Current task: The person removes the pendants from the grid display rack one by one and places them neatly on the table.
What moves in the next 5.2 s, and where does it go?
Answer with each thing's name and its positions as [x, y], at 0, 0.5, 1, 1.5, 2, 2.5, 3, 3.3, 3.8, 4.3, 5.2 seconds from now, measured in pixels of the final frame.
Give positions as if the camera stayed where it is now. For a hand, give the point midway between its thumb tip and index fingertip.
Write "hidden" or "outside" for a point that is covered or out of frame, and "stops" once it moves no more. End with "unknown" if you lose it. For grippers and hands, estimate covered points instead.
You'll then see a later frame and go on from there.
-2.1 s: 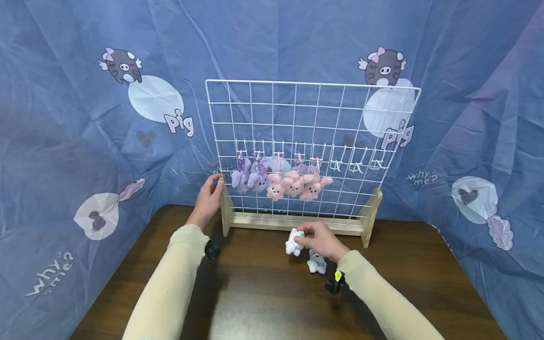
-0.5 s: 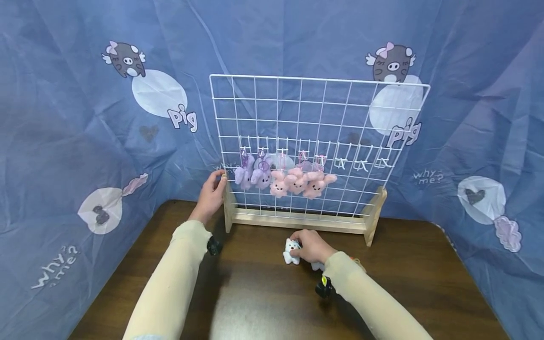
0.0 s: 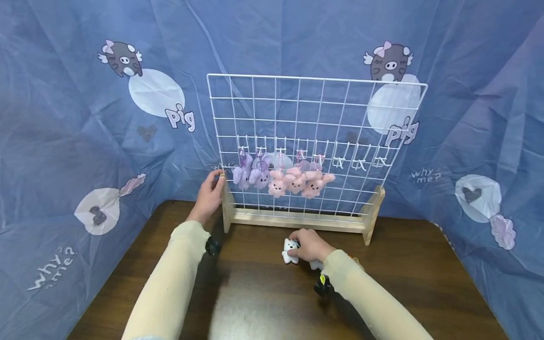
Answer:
pink plush bunny pendant: [314, 185] [314, 185] [314, 185] [314, 185] [314, 185] [312, 186] [311, 187] [313, 190] [315, 196] [315, 197] [310, 200]
right hand: [285, 243] [289, 236] [291, 233] [308, 202] [314, 186] [314, 183] [311, 180] [310, 180] [311, 183] [313, 185] [306, 188]

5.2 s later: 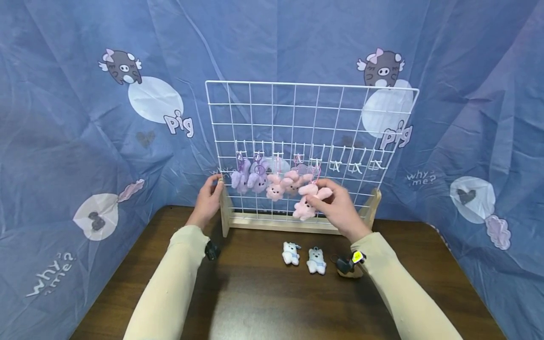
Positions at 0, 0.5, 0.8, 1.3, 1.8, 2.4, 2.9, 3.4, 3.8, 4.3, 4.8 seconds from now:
pink plush bunny pendant: [308, 203] [301, 207] [295, 212] [284, 219] [274, 223] [270, 233] [267, 245] [262, 252] stops
right hand: [303, 191] [297, 194] [291, 198] [281, 205] [275, 209] [271, 218] [268, 227] stops

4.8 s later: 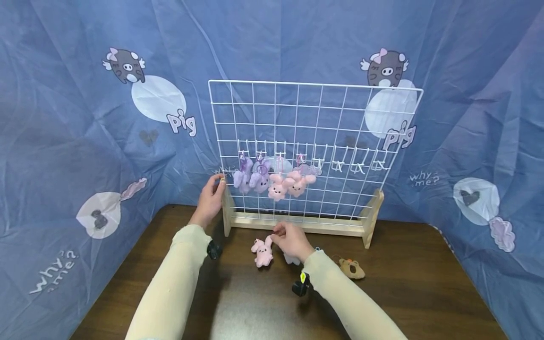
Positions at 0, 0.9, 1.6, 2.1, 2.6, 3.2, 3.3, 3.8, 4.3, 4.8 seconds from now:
right hand: [270, 231] [295, 194] [296, 182] [294, 181] [292, 181] [292, 183] [292, 184] [292, 181] stops

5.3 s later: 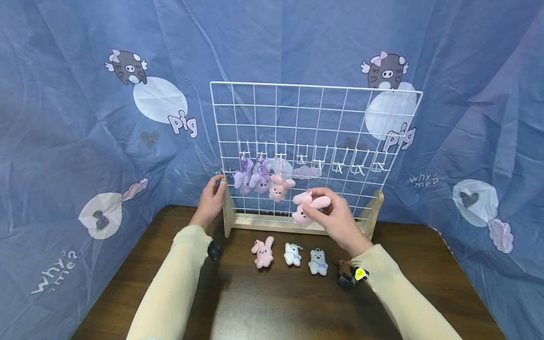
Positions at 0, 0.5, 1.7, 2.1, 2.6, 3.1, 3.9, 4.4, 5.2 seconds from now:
pink plush bunny pendant: [304, 209] [314, 231] [338, 284] [345, 300] [347, 306] stops
right hand: [300, 199] [309, 219] [330, 266] [337, 281] [342, 288] [343, 279] [329, 250] [314, 224] [297, 189]

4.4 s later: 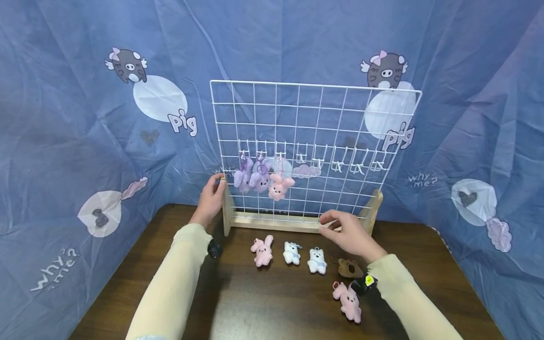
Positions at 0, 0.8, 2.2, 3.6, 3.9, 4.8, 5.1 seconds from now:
pink plush bunny pendant: [278, 188] [278, 188] [274, 191] [276, 192] [276, 191] [285, 216] [291, 229]
right hand: [314, 223] [296, 188] [274, 183] [277, 180] [277, 179] [284, 202] [289, 211]

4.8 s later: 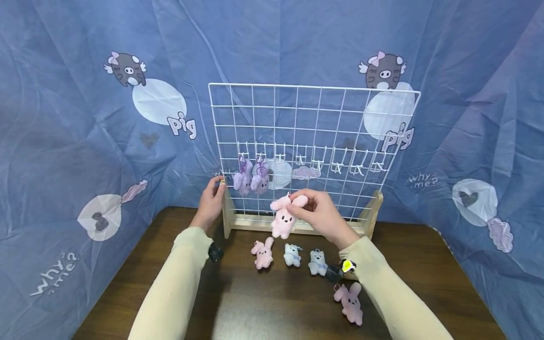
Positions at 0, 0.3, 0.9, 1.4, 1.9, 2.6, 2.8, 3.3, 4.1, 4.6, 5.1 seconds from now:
pink plush bunny pendant: [285, 217] [291, 231] [300, 251] [307, 267] [314, 284] [317, 299] stops
right hand: [284, 203] [289, 213] [298, 229] [305, 245] [311, 260] [313, 272] [313, 274] [313, 278] [316, 265] [307, 245] [288, 213]

